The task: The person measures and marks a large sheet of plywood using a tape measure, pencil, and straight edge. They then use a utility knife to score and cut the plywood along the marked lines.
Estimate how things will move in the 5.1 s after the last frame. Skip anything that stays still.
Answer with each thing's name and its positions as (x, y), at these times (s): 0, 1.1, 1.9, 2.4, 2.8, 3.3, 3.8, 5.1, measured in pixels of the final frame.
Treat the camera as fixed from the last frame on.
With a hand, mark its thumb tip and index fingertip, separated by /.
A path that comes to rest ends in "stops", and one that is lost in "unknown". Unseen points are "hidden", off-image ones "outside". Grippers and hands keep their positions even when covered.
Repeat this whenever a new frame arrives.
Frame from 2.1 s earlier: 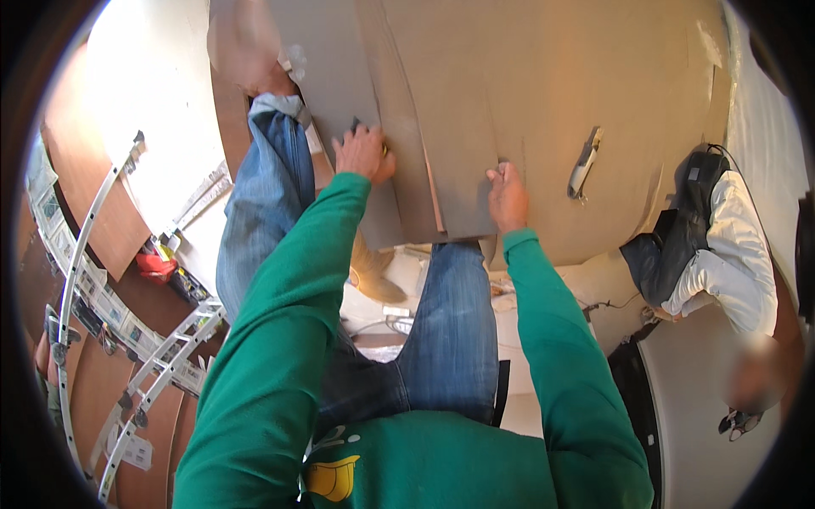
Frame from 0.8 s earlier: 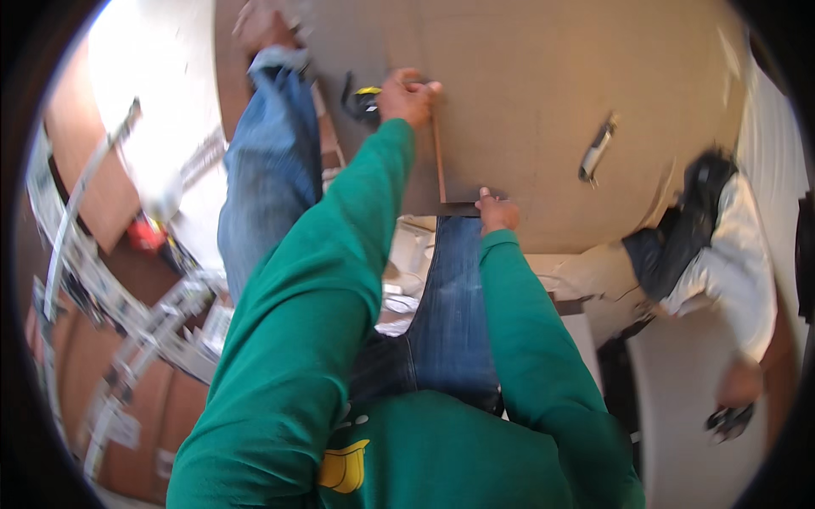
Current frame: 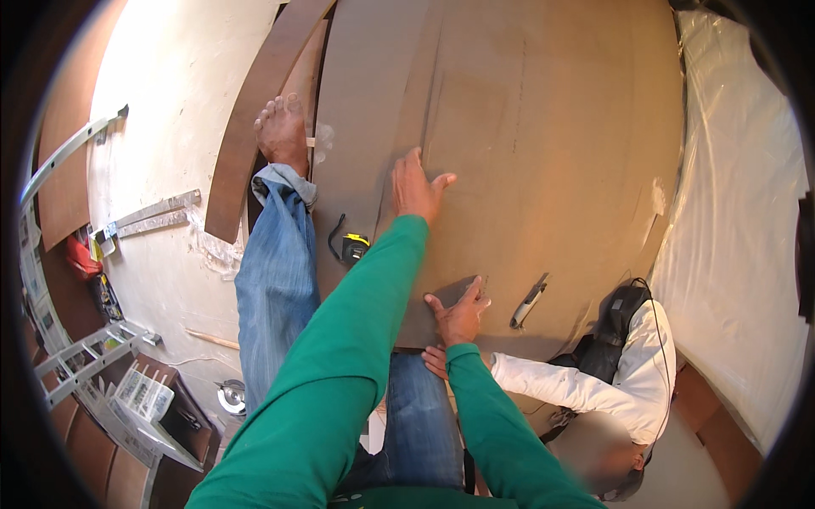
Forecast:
small rectangular brown laminate piece: (456, 204) (446, 213) (430, 229) (431, 230) (440, 212) (436, 231) (427, 230) (422, 232)
left hand: (449, 177)/(415, 152) (431, 156)/(409, 141) (426, 158)/(406, 139) (425, 158)/(407, 136) (431, 166)/(417, 147) (433, 157)/(413, 141) (424, 153)/(407, 130) (429, 149)/(407, 128)
right hand: (434, 300)/(484, 281) (444, 301)/(477, 280) (390, 357)/(385, 355) (389, 348)/(381, 351) (392, 333)/(389, 331) (390, 341)/(383, 340) (383, 347)/(381, 345) (376, 345)/(369, 347)

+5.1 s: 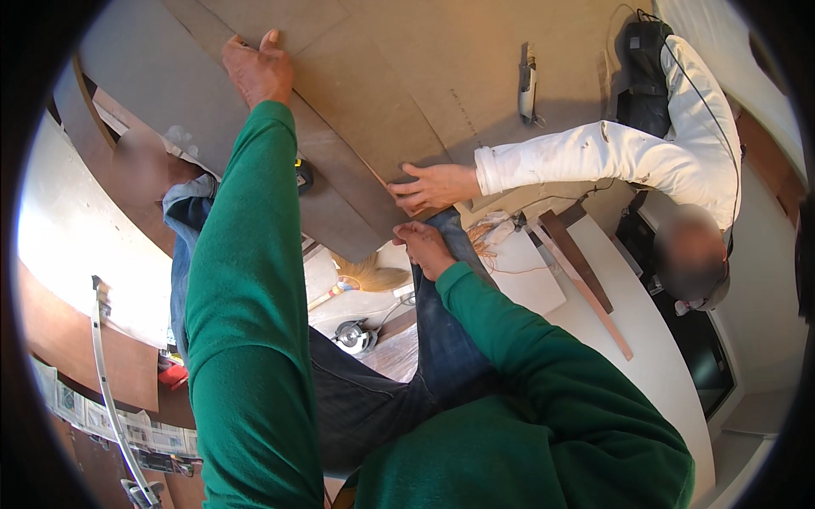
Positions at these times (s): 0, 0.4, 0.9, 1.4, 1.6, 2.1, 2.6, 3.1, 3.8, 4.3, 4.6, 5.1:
small rectangular brown laminate piece: (344, 99) (343, 98) (312, 86) (314, 91) (316, 94) (319, 97) (312, 99) (330, 95) (370, 52) (347, 71) (352, 79) (350, 81)
left hand: (272, 32)/(237, 41) (272, 34)/(238, 39) (241, 30)/(212, 50) (243, 34)/(212, 49) (246, 35)/(216, 51) (239, 32)/(226, 50) (231, 30)/(225, 42) (272, 38)/(238, 43) outside/(225, 2) outside (325, 45)/outside (325, 44)/outside
right hand: (398, 230)/(394, 234) (424, 215)/(421, 212) (410, 203)/(410, 200) (409, 195)/(408, 205) (411, 194)/(410, 205) (413, 198)/(413, 206) (418, 190)/(415, 199) (427, 195)/(427, 200) (450, 189)/(446, 200) (439, 192)/(438, 204) (432, 192)/(432, 203) (435, 189)/(431, 201)

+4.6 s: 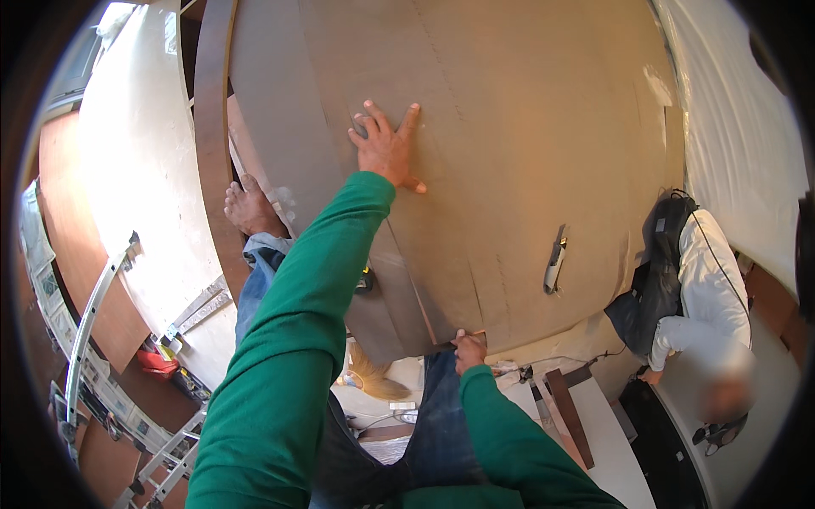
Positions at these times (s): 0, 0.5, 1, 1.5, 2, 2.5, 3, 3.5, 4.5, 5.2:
short yellow pencil: hidden hidden hidden (468, 93) (470, 89) (438, 80) (452, 68) (437, 86) (434, 74) (428, 77)
right hand: (458, 330)/(454, 339) (461, 327)/(455, 336) (497, 208)/(491, 213) (454, 89)/(460, 82) (446, 81)/(445, 87) (443, 76)/(440, 78) (440, 66)/(444, 71) (431, 84)/(432, 84) (426, 73)/(429, 76) (420, 74)/(424, 76)

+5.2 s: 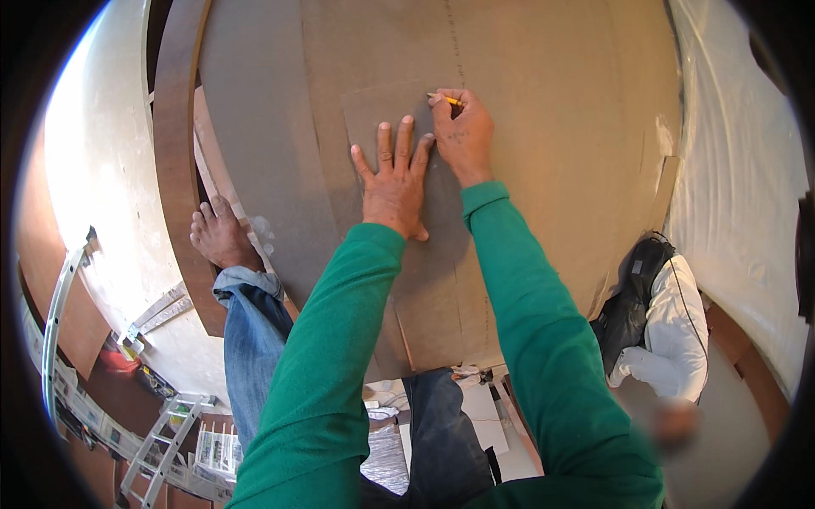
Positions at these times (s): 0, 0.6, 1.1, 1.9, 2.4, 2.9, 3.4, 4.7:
small rectangular brown laminate piece: (420, 242) (420, 242) (420, 242) (420, 242) (420, 242) (420, 242) (420, 242) (413, 258)
short yellow pencil: (447, 99) (411, 71) (371, 76) (382, 73) (450, 62) (375, 73) (436, 62) hidden
right hand: (439, 94)/(441, 95) (403, 72)/(407, 72) (360, 78)/(368, 79) (372, 75)/(380, 76) (439, 62)/(443, 68) (364, 75)/(375, 78) (422, 63)/(429, 65) (425, 358)/(448, 354)

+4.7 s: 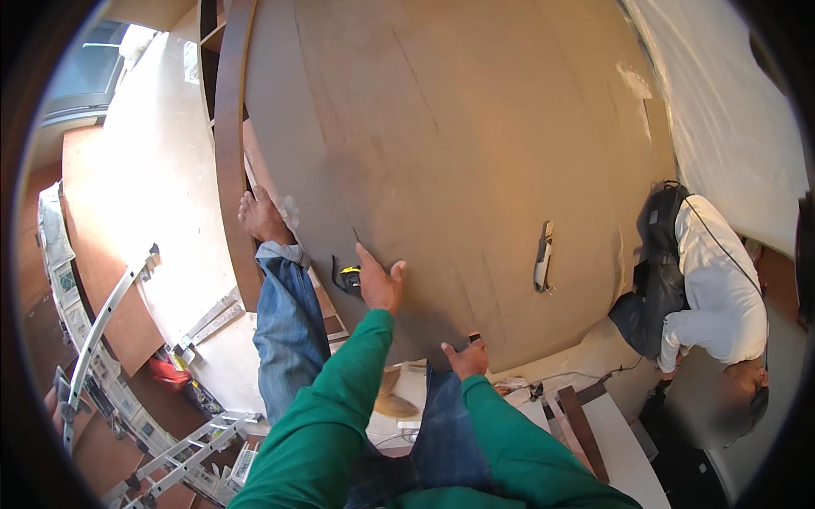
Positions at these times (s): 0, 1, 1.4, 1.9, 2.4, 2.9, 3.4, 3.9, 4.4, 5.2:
small rectangular brown laminate piece: (414, 229) (591, 144) (587, 132) stops
thin orange wooden strip: (418, 315) (418, 315) (418, 315) (418, 315) (418, 315) (418, 315) (410, 294) (403, 274) (395, 255) (374, 186)
left hand: (402, 265)/(360, 244) (378, 292)/(364, 285) (274, 212)/(252, 205) (254, 286)/(247, 289) (382, 292)/(363, 274) (405, 293)/(390, 292) (408, 290)/(412, 301) (415, 294)/(428, 303) (399, 287)/(417, 292) (375, 236)/(394, 244)
right hand: (448, 346)/(473, 343) (592, 222)/(593, 229) (485, 304)/(481, 306) (485, 349)/(492, 350) (457, 340)/(461, 344) (457, 325)/(456, 330) (479, 310)/(467, 324) (481, 323)/(470, 334) (484, 352)/(506, 343) (522, 364)/(537, 351)

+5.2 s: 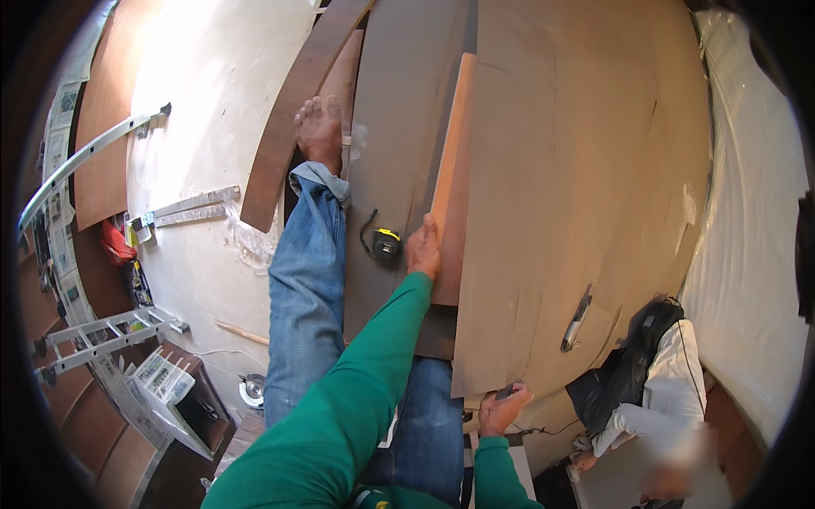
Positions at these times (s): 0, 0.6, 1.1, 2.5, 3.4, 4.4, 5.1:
large brown sheet: (579, 191) (575, 181) (557, 188) stops
long dark brown plank: (303, 70) (303, 70) (303, 70) (312, 46) (292, 26) (457, 157) (467, 191)
left hand: (428, 214)/(432, 228) (437, 210)/(445, 218) (439, 213)/(437, 226) (282, 158)/(247, 139) (237, 195)/(201, 112) (478, 93)/(405, 62) (492, 176)/(440, 142)
right hand: (495, 393)/(514, 386) (478, 377)/(500, 369) (472, 365)/(493, 358) (473, 337)/(482, 334) (433, 287)/(425, 282) (446, 370)/(454, 359) (452, 365)/(448, 368)

